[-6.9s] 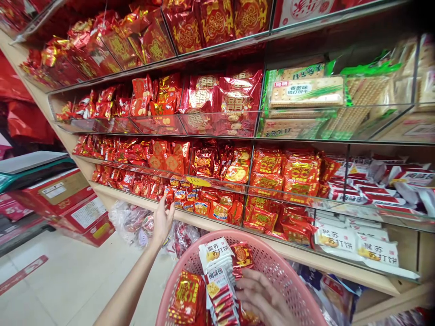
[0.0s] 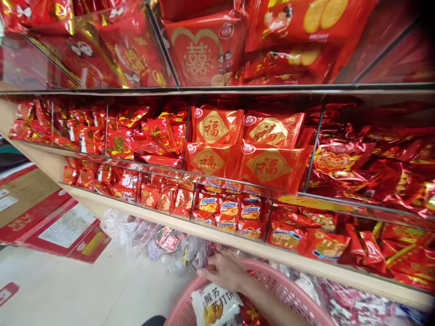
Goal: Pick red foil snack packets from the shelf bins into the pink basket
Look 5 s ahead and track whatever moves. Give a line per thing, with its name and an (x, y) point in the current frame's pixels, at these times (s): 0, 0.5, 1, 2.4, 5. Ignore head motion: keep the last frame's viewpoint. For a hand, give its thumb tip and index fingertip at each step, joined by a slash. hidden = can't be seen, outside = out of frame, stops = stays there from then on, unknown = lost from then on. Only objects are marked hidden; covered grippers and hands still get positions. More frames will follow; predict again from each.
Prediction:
pink plastic basket: (248, 310) outside outside outside outside
right hand: (199, 270)/(212, 277) (194, 278)/(209, 282) (207, 283)/(221, 287) outside (235, 191)/(234, 185)

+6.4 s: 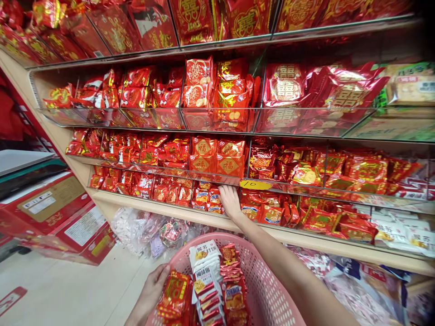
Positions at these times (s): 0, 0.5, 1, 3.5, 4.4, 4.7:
pink plastic basket: (223, 290) (226, 294) (232, 313) outside stops
red snack packet with blue label: hidden (224, 213) (243, 296) (244, 295) hidden hidden
left hand: (173, 266)/(176, 267) (173, 266)/(176, 266) (175, 267)/(177, 267) (196, 201)/(199, 192) (245, 292)/(250, 281) (244, 291)/(246, 282)
right hand: (221, 194)/(218, 188) (221, 214)/(222, 209) (242, 289)/(247, 281) unknown

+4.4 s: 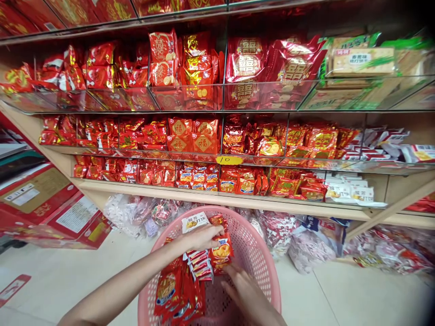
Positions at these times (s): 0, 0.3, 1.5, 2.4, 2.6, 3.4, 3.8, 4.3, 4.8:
pink plastic basket: (209, 274) (209, 274) (209, 274) (209, 274) (209, 274) (209, 274) (209, 274) (209, 274) (219, 245)
red snack packet with blue label: hidden hidden hidden (194, 184) (201, 208) (222, 240) (221, 241) (217, 241) (219, 238)
left hand: (219, 245)/(224, 238) (219, 245)/(222, 239) (214, 168)/(212, 166) (195, 185)/(192, 187) (199, 210)/(196, 206) (222, 237)/(222, 232) (220, 255)/(222, 233) (218, 258)/(222, 231) (195, 225)/(196, 213)
right hand: (227, 283)/(221, 269) (225, 284)/(221, 260) (228, 290)/(221, 269) (228, 287)/(224, 271) (231, 285)/(226, 270) (234, 257)/(233, 244) (231, 257)/(231, 246) (228, 258)/(229, 241) (253, 253)/(253, 238)

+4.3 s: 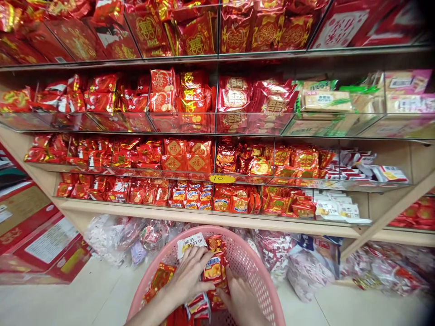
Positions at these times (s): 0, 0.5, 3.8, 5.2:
pink plastic basket: (207, 288) (228, 267) (266, 299) (260, 256)
red snack packet with blue label: (212, 268) (239, 264) stops
left hand: (213, 290)/(217, 256) (189, 250)/(190, 236) (195, 238)/(194, 245) (191, 236)/(190, 236)
right hand: (224, 289)/(225, 267) (250, 281)/(250, 263) (297, 294)/(292, 278) (282, 284)/(279, 266)

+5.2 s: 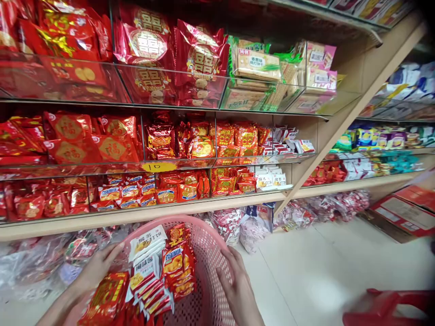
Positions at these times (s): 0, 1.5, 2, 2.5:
pink plastic basket: (167, 283) (169, 320) outside outside
left hand: (125, 247)/(128, 246) (133, 244)/(134, 245) outside outside
right hand: (224, 267)/(222, 250) (231, 266)/(230, 254) (233, 271)/(232, 257) (236, 275)/(234, 262)

